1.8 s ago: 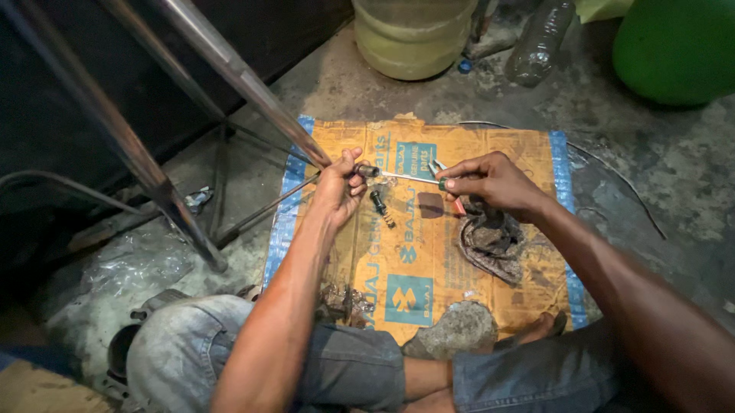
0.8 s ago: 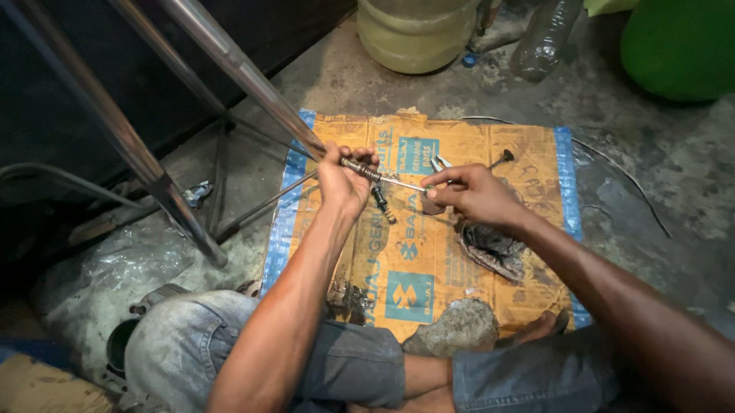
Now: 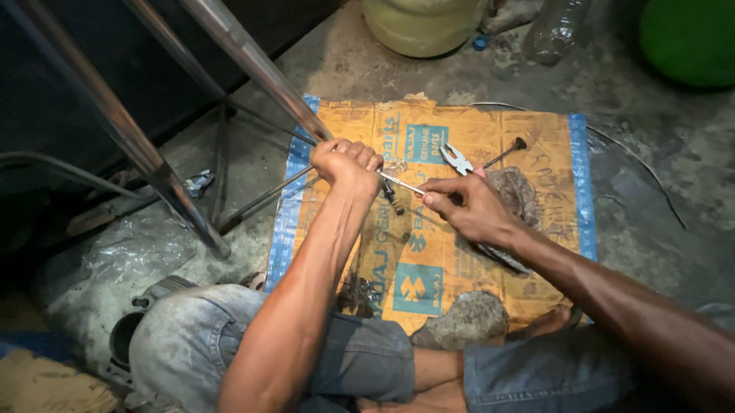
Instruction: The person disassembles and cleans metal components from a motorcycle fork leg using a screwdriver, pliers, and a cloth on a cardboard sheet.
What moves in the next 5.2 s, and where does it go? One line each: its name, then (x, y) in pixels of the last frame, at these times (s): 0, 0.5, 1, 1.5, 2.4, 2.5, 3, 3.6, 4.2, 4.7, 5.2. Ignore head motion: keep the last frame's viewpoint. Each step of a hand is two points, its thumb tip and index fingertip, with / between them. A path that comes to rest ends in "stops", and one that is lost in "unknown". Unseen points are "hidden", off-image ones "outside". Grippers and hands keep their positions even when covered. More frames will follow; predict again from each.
green-handled screwdriver: (427, 196) (428, 187) (430, 197) (433, 203) (444, 197) (442, 197) (468, 157) (443, 143) (443, 156) (435, 155) (434, 153)
fork damper rod with spring: (356, 162) (352, 163) (352, 160) (357, 161) (366, 169) (363, 166) (397, 155) (423, 190) stops
left hand: (336, 137)/(339, 152) (333, 138)/(335, 155) (331, 124)/(333, 156) (343, 125)/(342, 155) (347, 136)/(348, 160) (347, 138)/(348, 161) (384, 144)/(394, 148) (410, 196)/(427, 175) (429, 206)/(424, 189) stops
right hand: (421, 196)/(417, 187) (422, 198)/(418, 162) (440, 187)/(419, 203) (437, 196)/(421, 205) (443, 209)/(439, 190) (439, 206)/(434, 185) (479, 178)/(472, 150) (434, 151)/(432, 124) (435, 175)/(433, 150) (426, 171)/(431, 146) (426, 170)/(431, 146)

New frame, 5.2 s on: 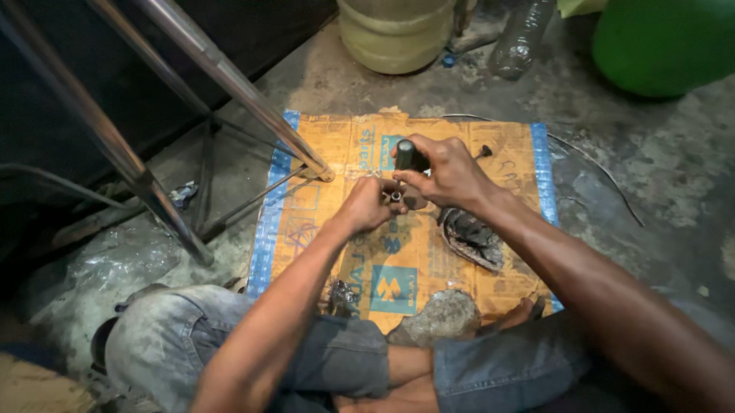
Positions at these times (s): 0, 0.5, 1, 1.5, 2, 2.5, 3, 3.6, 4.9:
red-handled pliers: (431, 178) (431, 178) (431, 178) (441, 180) (453, 168) (476, 131) (437, 118) (419, 139) (442, 97)
dirty grey cloth: (471, 236) (471, 236) (471, 236) (487, 238) (496, 227) (475, 223) stops
left hand: (405, 210)/(403, 193) (414, 163)/(425, 142) (402, 166)/(409, 157) (407, 168)/(413, 155) (405, 167)/(409, 156) (409, 164)/(414, 152) (411, 165)/(416, 153) (410, 166)/(411, 153) (409, 171)/(409, 165)
right hand: (396, 176)/(399, 154) (412, 190)/(411, 164) (479, 197)/(478, 185) (443, 196)/(453, 196) (461, 188)/(466, 161) (477, 142)/(453, 133) (472, 151)/(447, 115) (455, 151)/(439, 135) (465, 128)/(459, 122)

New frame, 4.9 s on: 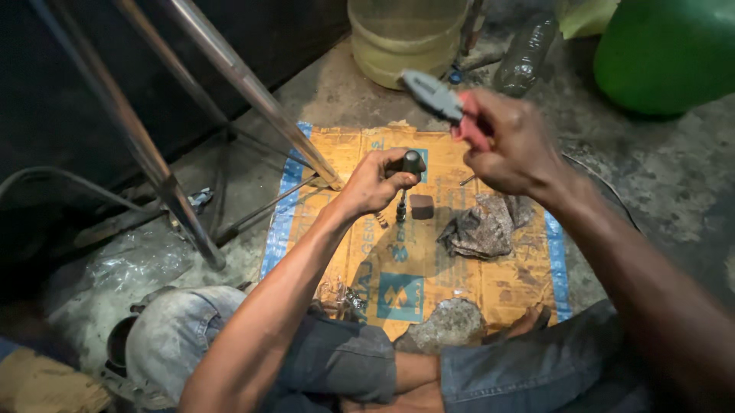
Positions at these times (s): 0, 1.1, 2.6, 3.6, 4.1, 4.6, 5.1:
green-handled screwdriver: (410, 169) (404, 181) (409, 171) (410, 174) (434, 184) (462, 194) (415, 192)
red-handled pliers: (458, 114) (431, 162) (471, 113) (467, 197) (453, 191) stops
fork damper rod with spring: (401, 212) (401, 212) (401, 212) (401, 212) (403, 208) (412, 213) (353, 164)
left hand: (416, 181)/(417, 176) (404, 180)/(411, 172) (414, 183)/(415, 178) (416, 186)/(419, 178) (394, 219)/(402, 209) (402, 220)/(404, 216) (331, 150)/(341, 158)
right hand: (471, 141)/(465, 136) (450, 173)/(448, 159) (468, 138)/(455, 132) (453, 201)/(458, 171) (441, 181)/(440, 164) (490, 178)/(493, 178) (426, 193)/(413, 191)

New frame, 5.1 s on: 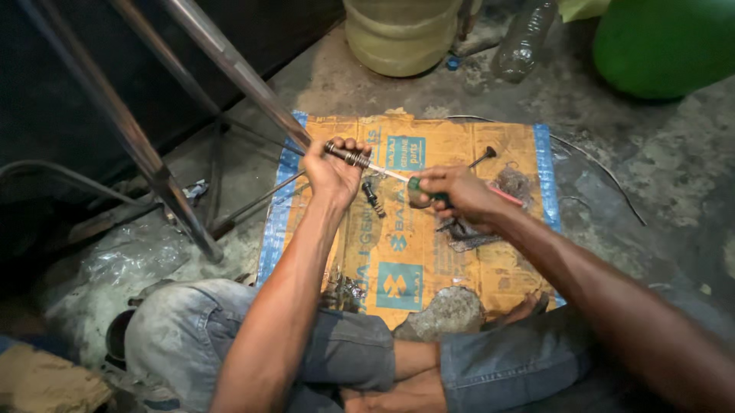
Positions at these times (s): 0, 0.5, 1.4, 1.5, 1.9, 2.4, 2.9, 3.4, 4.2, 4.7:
green-handled screwdriver: (411, 182) (398, 205) (400, 194) (403, 197) (403, 199) (404, 202) (406, 198) (400, 192) (406, 197) (405, 197)
fork damper rod with spring: (348, 156) (340, 167) (338, 172) (338, 170) stops
left hand: (325, 142)/(335, 150) (328, 140)/(327, 154) (322, 156)/(325, 167) (322, 153)/(324, 166) (323, 149)/(325, 165) (324, 145)/(326, 161) stops
right hand: (423, 183)/(409, 181) (400, 199)/(386, 209) (403, 206)/(393, 191) (403, 206)/(399, 181) (403, 195)/(402, 205) (405, 187)/(398, 205) (418, 182)/(407, 191) (408, 182)/(407, 192) (407, 194)/(404, 207) (405, 187)/(405, 207)

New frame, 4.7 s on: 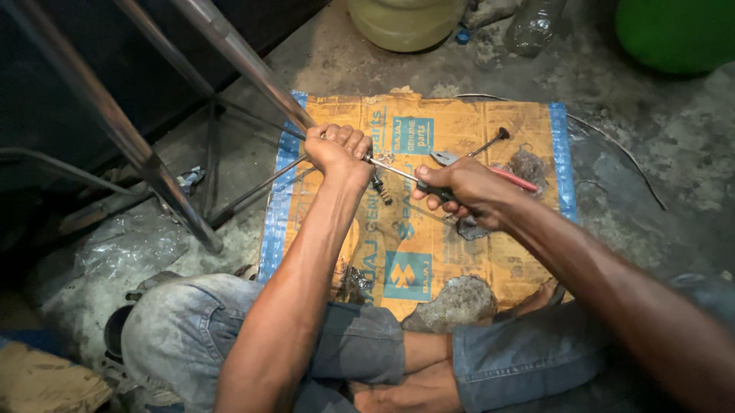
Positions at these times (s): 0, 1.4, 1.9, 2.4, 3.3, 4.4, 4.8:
left hand: (326, 120)/(330, 139) (324, 125)/(326, 143) (326, 126)/(330, 145) (320, 110)/(326, 134) (316, 104)/(320, 129) (331, 125)/(334, 142) (325, 118)/(330, 138)
right hand: (419, 171)/(419, 192) (429, 161)/(421, 161) (422, 186)/(426, 171) (430, 175)/(417, 186) (422, 172)/(415, 205) (417, 192)/(424, 171) (429, 177)/(419, 187)

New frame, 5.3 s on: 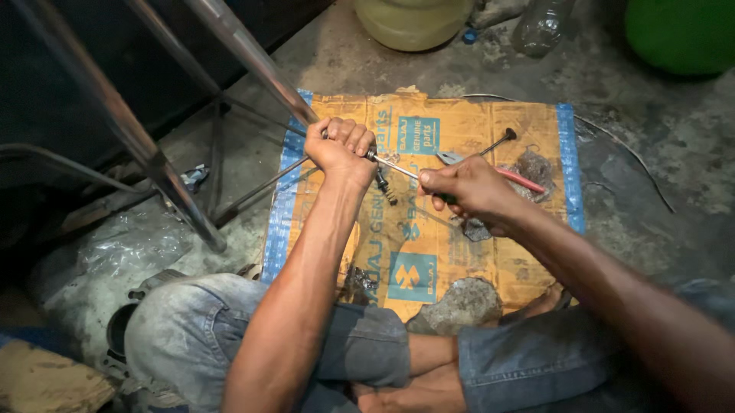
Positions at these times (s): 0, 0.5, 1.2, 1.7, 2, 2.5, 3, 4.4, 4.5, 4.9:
left hand: (326, 117)/(332, 137) (324, 115)/(328, 135) (319, 118)/(326, 137) (320, 108)/(328, 131) (316, 104)/(321, 129) (328, 115)/(334, 136) (324, 112)/(330, 133) (318, 114)/(323, 135) (320, 113)/(325, 134) (320, 119)/(326, 138)
right hand: (423, 179)/(422, 190) (430, 162)/(426, 190) (424, 178)/(426, 160) (430, 170)/(420, 197) (428, 176)/(415, 203) (418, 185)/(418, 202) (430, 168)/(422, 187) (443, 154)/(420, 163) (430, 165)/(415, 189) (416, 186)/(427, 165)

